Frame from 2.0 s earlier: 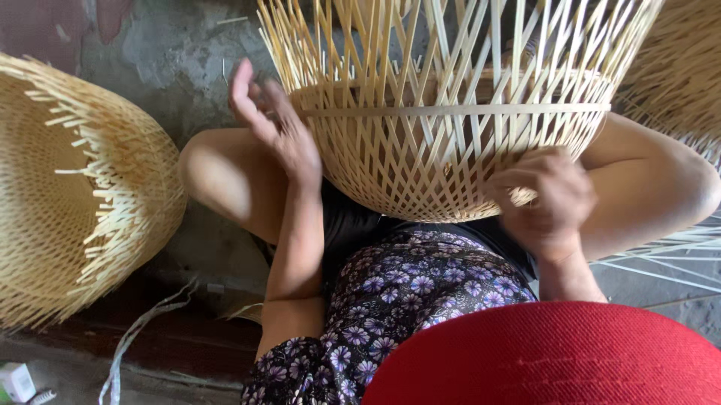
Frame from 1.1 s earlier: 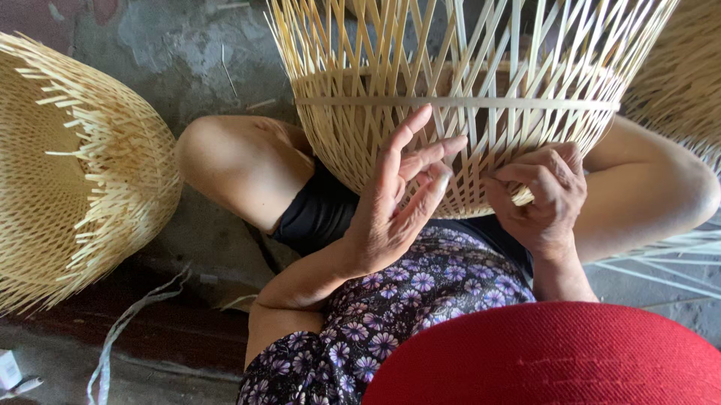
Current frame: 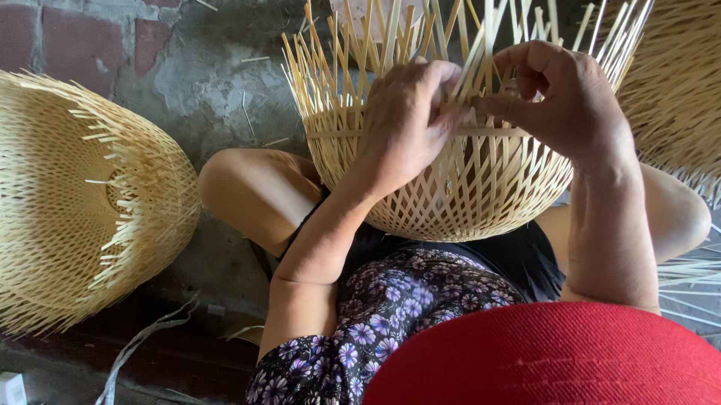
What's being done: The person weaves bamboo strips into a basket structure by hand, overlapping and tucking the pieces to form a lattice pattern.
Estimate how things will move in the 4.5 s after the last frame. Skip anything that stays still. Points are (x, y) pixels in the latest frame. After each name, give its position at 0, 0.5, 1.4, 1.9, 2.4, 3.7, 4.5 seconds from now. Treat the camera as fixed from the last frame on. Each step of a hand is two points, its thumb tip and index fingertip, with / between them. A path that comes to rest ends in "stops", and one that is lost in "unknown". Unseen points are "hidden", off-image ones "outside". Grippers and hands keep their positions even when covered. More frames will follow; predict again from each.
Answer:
unfinished woven bamboo basket with a band: (451, 129) (454, 124) (446, 123) (430, 122) (438, 124) (444, 125) (436, 124)
left hand: (462, 106)/(454, 75) (458, 106)/(456, 87) (457, 102)/(452, 94) (441, 90)/(428, 67) (453, 142)/(435, 143) (448, 107)/(439, 99) (429, 94)/(423, 74)
right hand: (485, 104)/(500, 64) (491, 97)/(508, 86) (461, 85)/(481, 75) (484, 93)/(536, 43) (472, 192)/(498, 143) (470, 101)/(480, 59) (449, 90)/(468, 68)

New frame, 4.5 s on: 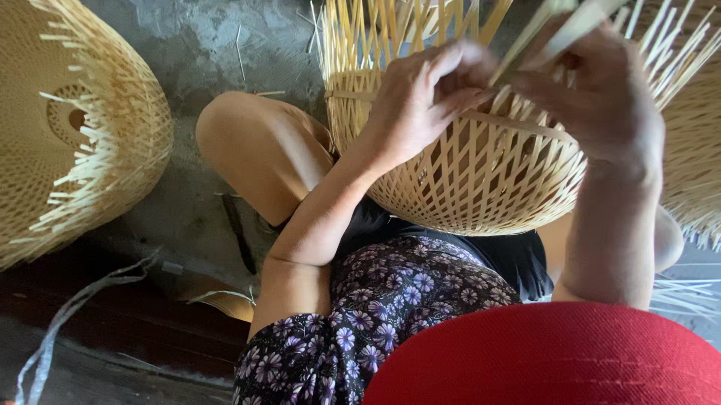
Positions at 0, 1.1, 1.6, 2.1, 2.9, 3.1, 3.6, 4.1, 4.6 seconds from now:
unfinished woven bamboo basket with a band: (482, 118) (481, 113) (477, 111) (470, 113) (472, 111) (471, 110) (467, 107) (473, 108) (485, 113)
left hand: (485, 85)/(490, 62) (474, 93)/(464, 80) (472, 79)/(470, 55) (459, 83)/(455, 66) (408, 187)/(408, 137) (412, 180)/(412, 134) (420, 183)/(416, 130) (425, 185)/(420, 126) (390, 135)/(383, 101)
right hand: (505, 86)/(529, 68) (486, 83)/(502, 40) (501, 98)/(526, 82) (468, 90)/(485, 39) (445, 188)/(449, 191) (446, 188)/(450, 191) (448, 183)/(456, 191) (446, 179)/(459, 188) (462, 192)/(473, 195)

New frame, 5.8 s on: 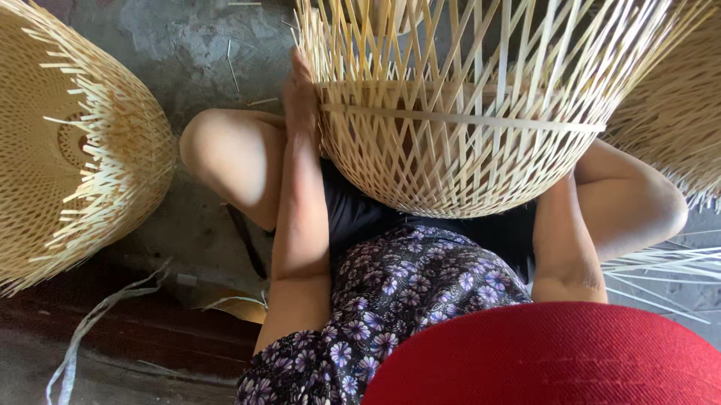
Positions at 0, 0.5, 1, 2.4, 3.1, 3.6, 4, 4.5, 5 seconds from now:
unfinished woven bamboo basket with a band: (462, 107) (454, 103) (452, 110) (436, 112) (433, 115) (437, 117) (446, 114) (466, 115) (471, 115)
left hand: (292, 64)/(300, 57) (460, 99)/(453, 56) (478, 85)/(455, 28) (459, 93)/(452, 30) (432, 89)/(430, 61) (429, 105)/(421, 98) (405, 119)/(378, 78) (403, 137)/(357, 60) (403, 138)/(358, 60)
right hand: (588, 92)/(569, 88) (552, 82)/(557, 73) (510, 105)/(527, 85) (462, 108)/(467, 69) (450, 103)/(467, 74) (427, 95)/(449, 24) (518, 108)/(603, 47) (569, 158)/(677, 107) (576, 157)/(651, 110)

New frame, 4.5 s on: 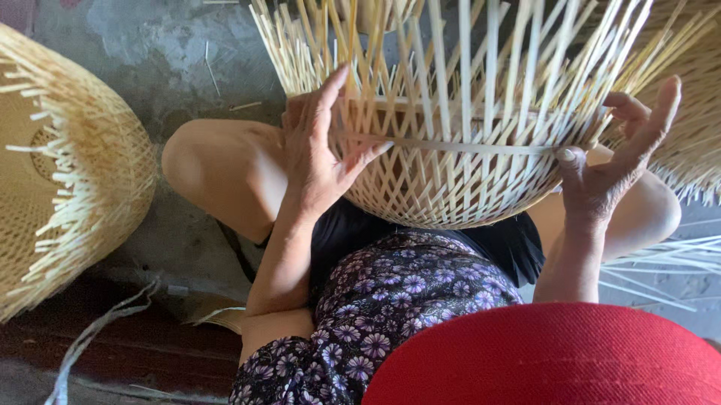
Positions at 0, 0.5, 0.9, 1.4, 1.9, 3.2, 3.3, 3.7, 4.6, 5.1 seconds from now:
unfinished woven bamboo basket with a band: (453, 121) (458, 121) (446, 109) (448, 84) (446, 104) (446, 128) stops
left hand: (391, 146)/(341, 71) (391, 147)/(341, 71) (280, 82)/(249, 48) (312, 53)/(324, 60) (282, 68)/(288, 69) (431, 258)/(410, 177) (427, 258)/(409, 176) (420, 251)/(409, 173) (428, 263)/(416, 182) (427, 270)/(412, 184)
right hand: (557, 160)/(660, 107) (563, 159)/(635, 110) (561, 147)/(632, 97) (569, 115)/(643, 65) (600, 114)/(631, 69) (592, 134)/(589, 97) (590, 133)/(584, 99) (588, 131)/(589, 98) (586, 132)/(600, 95) (584, 135)/(597, 99)

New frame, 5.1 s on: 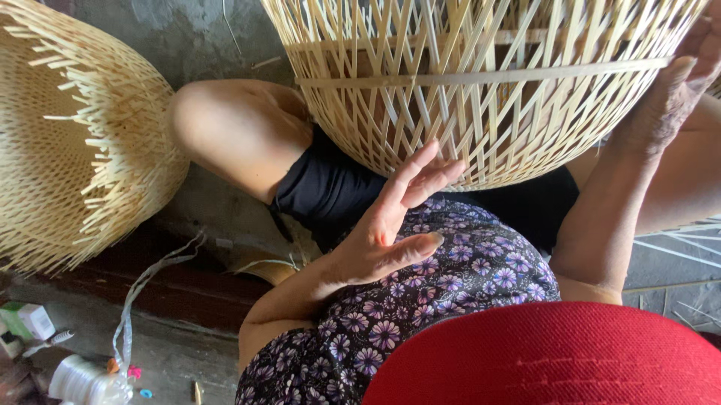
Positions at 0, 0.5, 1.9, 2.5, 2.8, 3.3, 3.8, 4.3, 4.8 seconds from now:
unfinished woven bamboo basket with a band: (475, 77) (481, 73) (475, 60) (467, 52) (472, 52) (466, 50) (457, 56) (460, 55) (451, 55)
left hand: (434, 250)/(427, 151) (448, 237)/(435, 144) (504, 31)/outside (518, 36)/outside (517, 41)/(512, 22) (494, 41)/(490, 34) (495, 35)/(486, 24) (477, 23)/(466, 8) (457, 22)/outside
right hand: (678, 71)/(710, 16) (684, 66)/(710, 12) (542, 26)/outside (543, 15)/outside (499, 22)/outside (484, 23)/outside (514, 18)/outside (526, 11)/outside (508, 23)/outside

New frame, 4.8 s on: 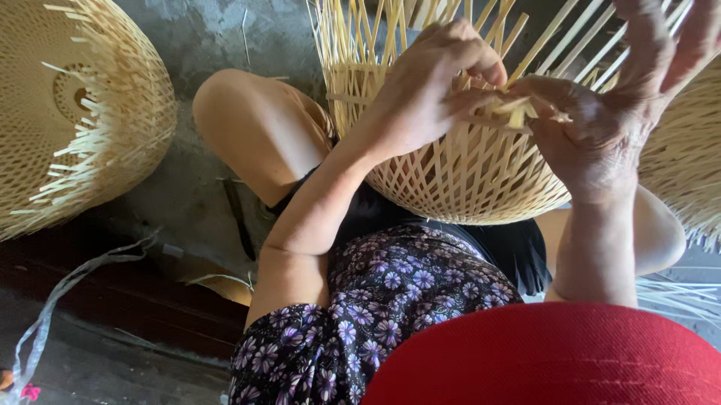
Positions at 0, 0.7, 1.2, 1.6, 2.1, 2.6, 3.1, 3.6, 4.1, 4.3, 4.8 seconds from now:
unfinished woven bamboo basket with a band: (479, 110) (473, 111) (471, 117) (472, 117) (498, 112) (477, 115) (466, 140) (483, 138) (482, 133) (485, 128) (486, 124)
left hand: (487, 88)/(492, 65) (443, 136)/(438, 110) (463, 107)/(455, 59) (454, 101)/(451, 87) (350, 54)/(336, 31) (330, 50)/(349, 54) (303, 45)/(307, 38) (443, 214)/(439, 152) (459, 230)/(456, 162) (459, 214)/(463, 163) (500, 129)/(501, 90)
right hand: (525, 98)/(540, 80) (496, 96)/(527, 76) (494, 101)/(514, 33) (465, 100)/(487, 22) (707, 133)/outside (644, 138)/(660, 98) (612, 155)/(622, 134) (467, 219)/(480, 220) (474, 210)/(481, 220) (497, 198)/(504, 204) (526, 121)/(559, 110)

